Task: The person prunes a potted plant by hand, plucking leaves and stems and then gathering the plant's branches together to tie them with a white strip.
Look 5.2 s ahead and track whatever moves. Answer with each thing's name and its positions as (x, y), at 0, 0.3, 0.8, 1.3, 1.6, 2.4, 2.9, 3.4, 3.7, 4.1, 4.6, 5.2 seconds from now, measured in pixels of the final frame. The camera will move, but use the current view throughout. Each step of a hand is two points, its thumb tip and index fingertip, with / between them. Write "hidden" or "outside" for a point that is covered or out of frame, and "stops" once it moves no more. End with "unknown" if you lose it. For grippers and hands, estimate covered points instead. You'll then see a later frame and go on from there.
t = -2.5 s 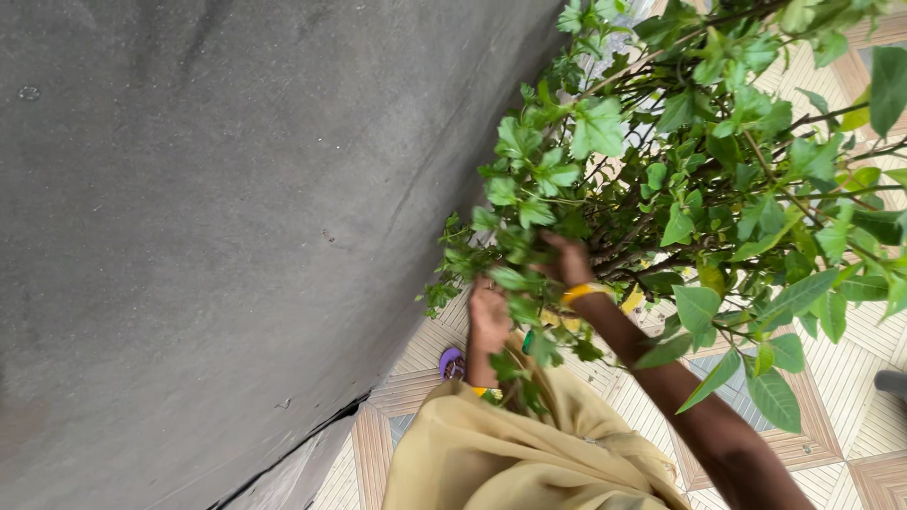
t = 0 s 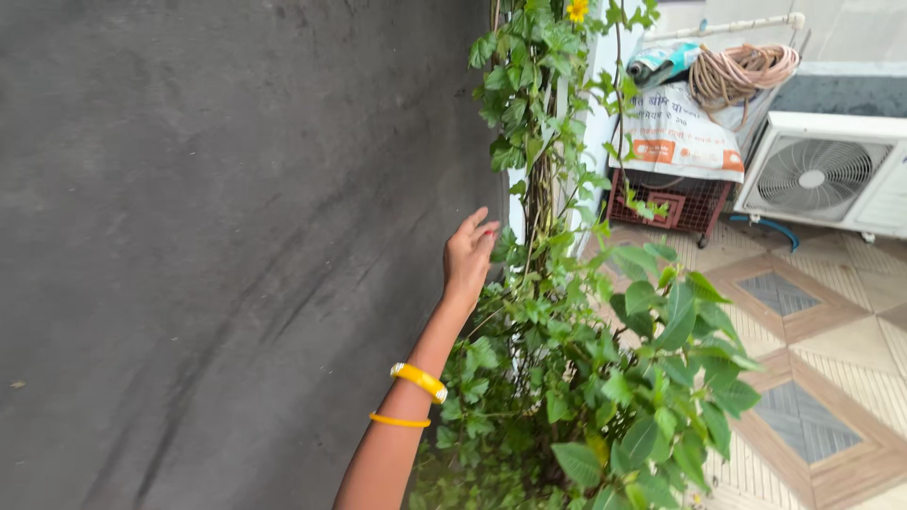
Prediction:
bundle of leafy green vine stems: (540, 198) (545, 180) (544, 180) (567, 145) (562, 184) (598, 157) (611, 160) (615, 161) (615, 167) (616, 170) (611, 167) (618, 172)
left hand: (488, 233)/(484, 211) (521, 190)/(521, 172) (521, 176)/(523, 194) (558, 195)/(565, 175) (559, 190)/(572, 191) (618, 186)/(612, 162) (631, 178)/(611, 166) (630, 183)/(607, 162) (629, 188)/(602, 166) (625, 195)/(605, 166) (628, 186)/(599, 159) (627, 198)/(616, 172)
right hand: outside/(515, 504) (651, 395)/(612, 354) (617, 294)/(584, 258) (497, 205)/(480, 171) (582, 126)/(575, 109) (652, 98)/(645, 88) (627, 166)/(619, 137) (679, 150)/(672, 153) (667, 182)/(660, 170) (632, 185)/(640, 179) (645, 219)/(642, 211) (640, 210)/(635, 178)

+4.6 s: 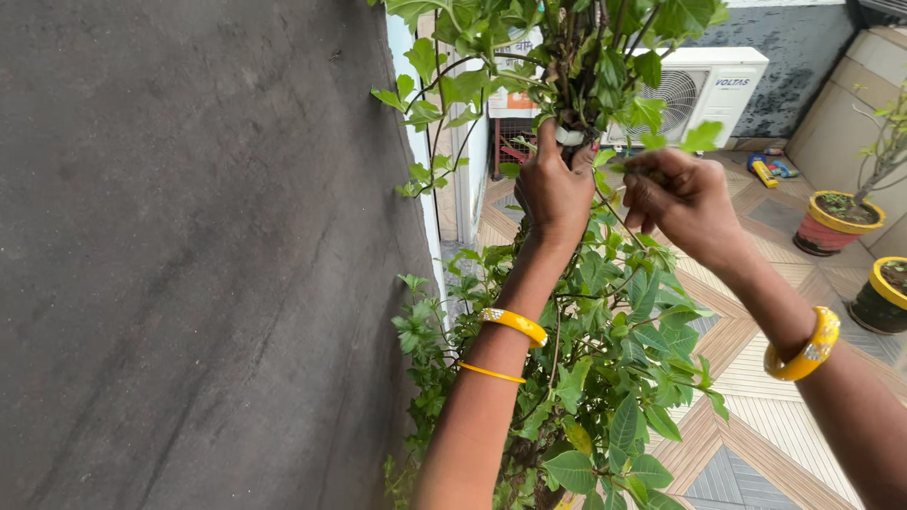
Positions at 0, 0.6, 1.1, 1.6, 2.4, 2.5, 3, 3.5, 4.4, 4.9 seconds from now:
bundle of leafy green vine stems: (574, 125) (587, 131) (546, 125) (566, 125) (583, 124) (581, 118) (592, 134) (587, 128) stops
left hand: (594, 143)/(555, 117) (599, 160)/(583, 131) (556, 150)/(527, 124) (580, 150)/(545, 122) (596, 156)/(570, 124) (599, 149)/(579, 126) (601, 167)/(573, 137) (597, 160)/(567, 131) (593, 160)/(564, 132) (590, 163)/(564, 129)
right hand: (629, 182)/(621, 172) (616, 171)/(609, 135) (712, 211)/(709, 206) (607, 165)/(599, 124) (614, 135)/(598, 101) (602, 142)/(594, 111) (606, 129)/(602, 130) (643, 74)/(625, 54) (615, 47)/(621, 43) (598, 51)/(594, 27)

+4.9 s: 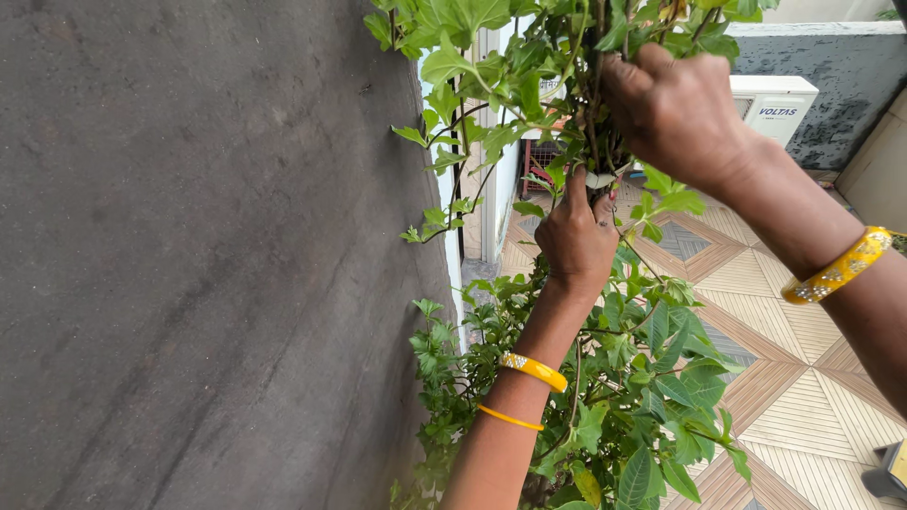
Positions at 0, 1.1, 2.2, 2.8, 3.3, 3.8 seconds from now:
bundle of leafy green vine stems: (601, 163) (606, 170) (597, 174) (592, 177) (578, 173) (573, 172)
left hand: (607, 198)/(580, 165) (614, 199)/(589, 167) (607, 204)/(578, 173) (601, 208)/(573, 174) (586, 201)/(559, 173) (583, 203)/(553, 172)
right hand: (612, 93)/(607, 71) (602, 125)/(601, 119) (586, 108)/(593, 96) (618, 131)/(616, 118) (754, 179)/(741, 178) (679, 169)/(680, 153)

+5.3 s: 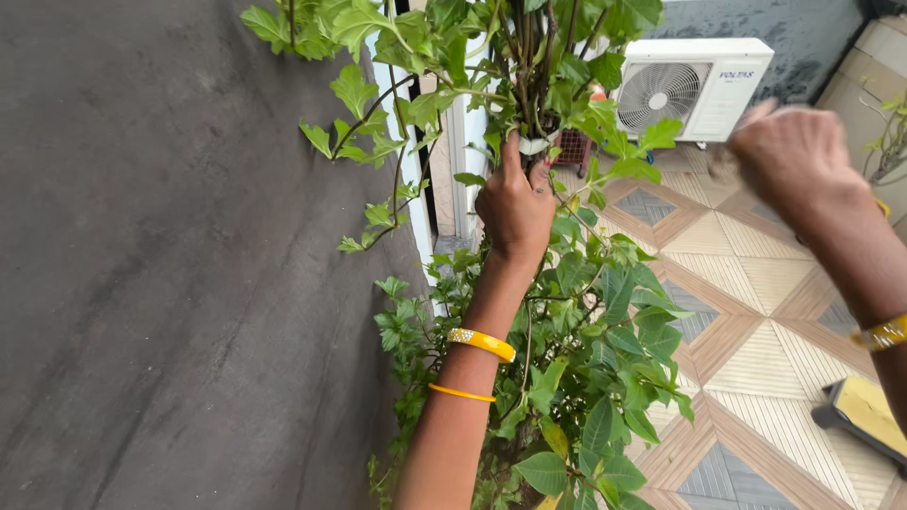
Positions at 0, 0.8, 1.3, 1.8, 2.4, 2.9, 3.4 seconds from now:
right hand: (751, 131)/(757, 131) outside outside unknown

